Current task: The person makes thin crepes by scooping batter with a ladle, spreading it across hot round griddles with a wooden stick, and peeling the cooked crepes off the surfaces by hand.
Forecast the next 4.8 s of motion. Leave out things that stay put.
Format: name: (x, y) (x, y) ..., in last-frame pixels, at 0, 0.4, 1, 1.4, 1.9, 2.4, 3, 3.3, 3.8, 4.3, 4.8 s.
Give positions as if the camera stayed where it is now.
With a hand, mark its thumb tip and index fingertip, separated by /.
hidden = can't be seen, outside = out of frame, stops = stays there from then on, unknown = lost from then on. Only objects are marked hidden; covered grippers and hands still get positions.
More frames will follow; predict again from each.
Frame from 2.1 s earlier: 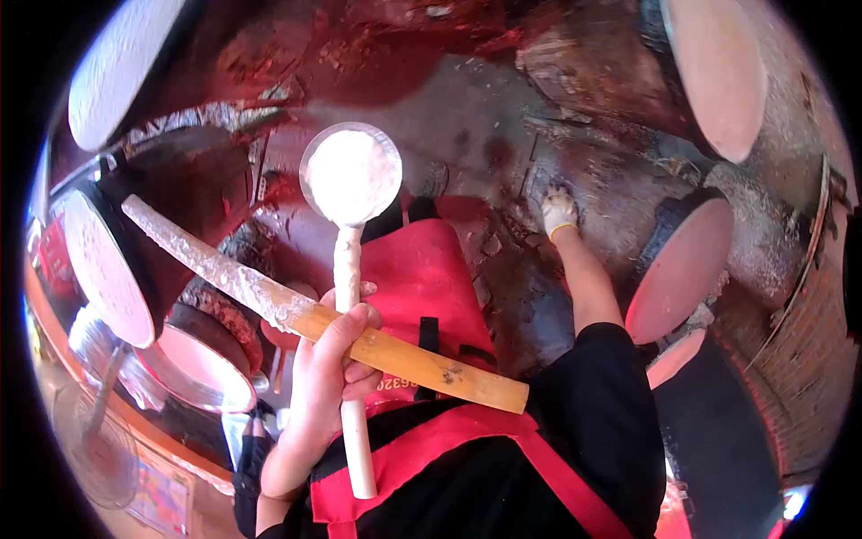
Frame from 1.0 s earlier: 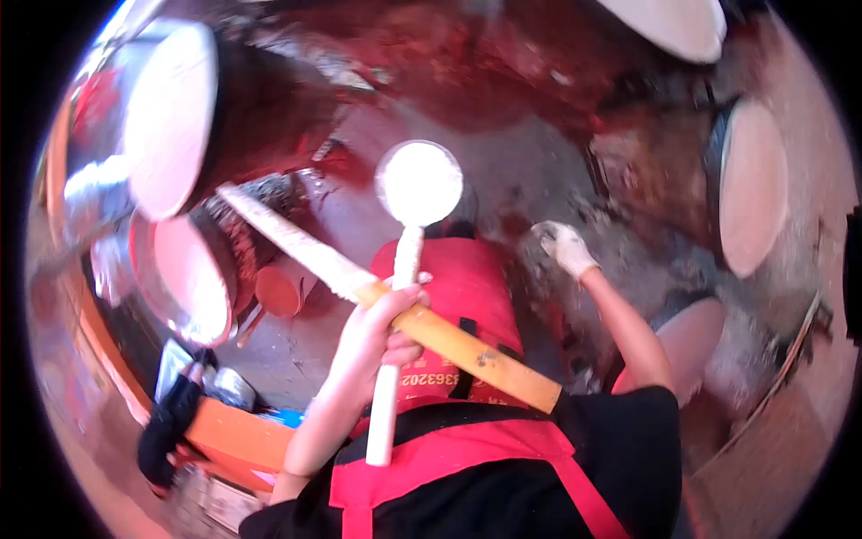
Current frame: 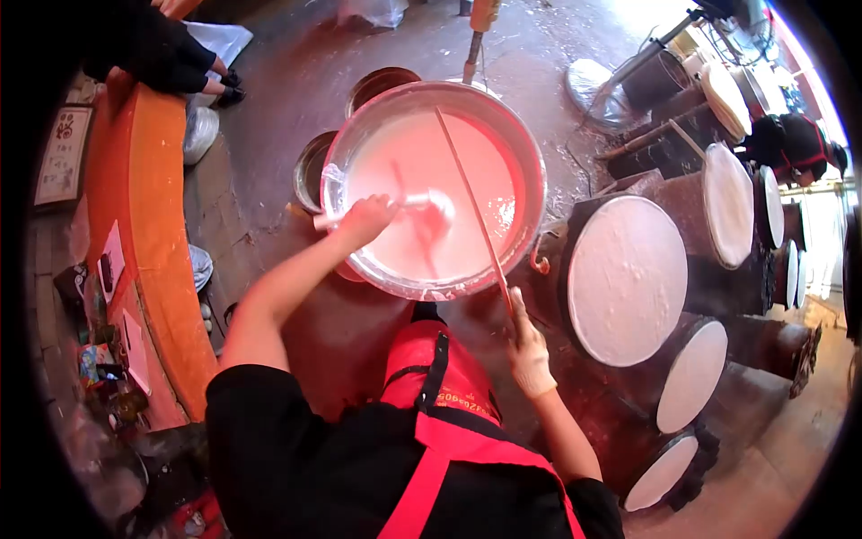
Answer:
metal ladle with pale wooden handle: (393, 208) (458, 230) (270, 96) (564, 309) outside outside outside outside outside outside outside
long flat wooden spreading stick: (485, 232) (487, 268) (660, 249) (642, 391) outside outside outside outside outside outside outside
left hand: (387, 214)/(398, 201) (463, 235)/(471, 236) (291, 123)/(316, 185) (557, 310)/(531, 322) outside outside outside outside outside outside outside
right hand: (510, 324)/(519, 292) (506, 354)/(515, 319) (589, 397)/(610, 395) (544, 460)/(552, 453) outside outside outside outside outside outside outside

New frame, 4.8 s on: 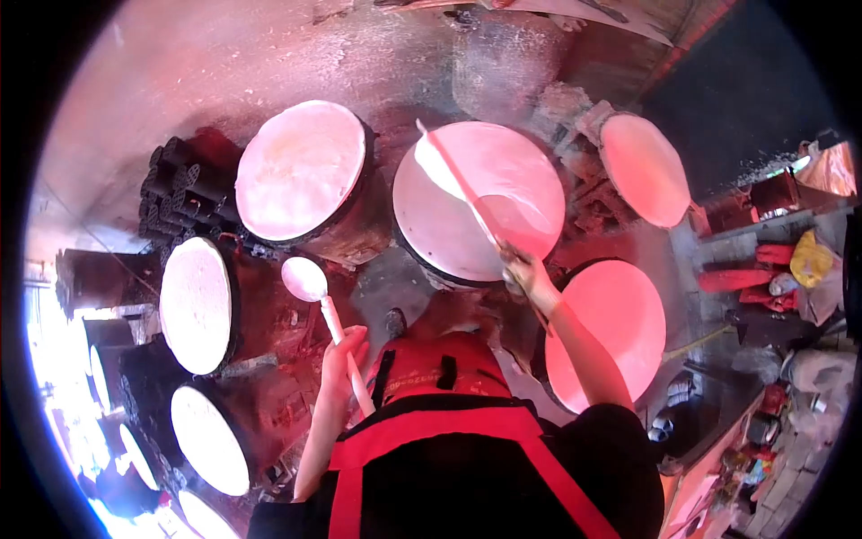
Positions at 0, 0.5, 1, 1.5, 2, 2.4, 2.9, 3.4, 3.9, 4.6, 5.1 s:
metal ladle with pale wooden handle: (330, 318) (339, 368) (353, 363) (303, 346) (255, 391) (275, 387) (338, 380) (387, 370) (371, 356) (409, 281) (365, 305)
long flat wooden spreading stick: (485, 225) (494, 221) (517, 256) (516, 288) (390, 240) (445, 272) (481, 284) (501, 264) (530, 287) (518, 308) (521, 285)
left hand: (355, 334)/(358, 329) (366, 378)/(369, 371) (380, 379)/(381, 373) (318, 366)/(325, 366) (274, 410)/(278, 404) (293, 407)/(300, 401) (358, 400)/(365, 394) (406, 391)/(407, 395) (381, 374)/(383, 374) (420, 287)/(418, 292) (371, 315)/(369, 320)
right hand: (503, 258)/(496, 244) (536, 252)/(524, 239) (562, 293)/(550, 286) (492, 352)/(493, 340) (370, 260)/(389, 245) (439, 278)/(436, 273) (480, 311)/(479, 300) (498, 278)/(499, 262) (516, 303)/(519, 291) (511, 339)/(512, 325) (518, 305)/(509, 301)

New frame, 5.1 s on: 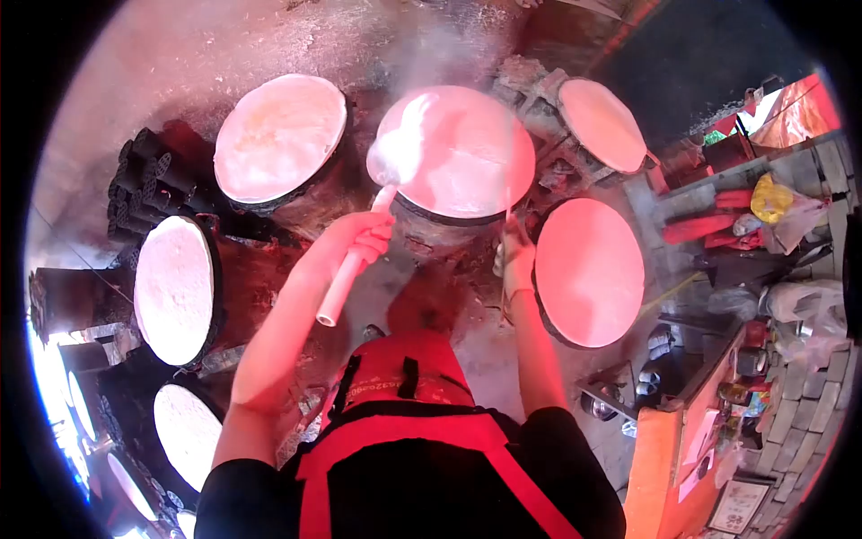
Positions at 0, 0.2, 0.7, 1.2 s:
metal ladle with pale wooden handle: (377, 213) (319, 245) (218, 282) (175, 226)
long flat wooden spreading stick: (509, 209) (431, 229) (369, 126) (258, 67)
left hand: (383, 222)/(381, 229) (328, 250)/(326, 255) (226, 288)/(228, 291) (174, 229)/(182, 223)
right hand: (510, 226)/(499, 228) (447, 278)/(450, 261) (368, 190)/(377, 175) (292, 71)/(294, 69)

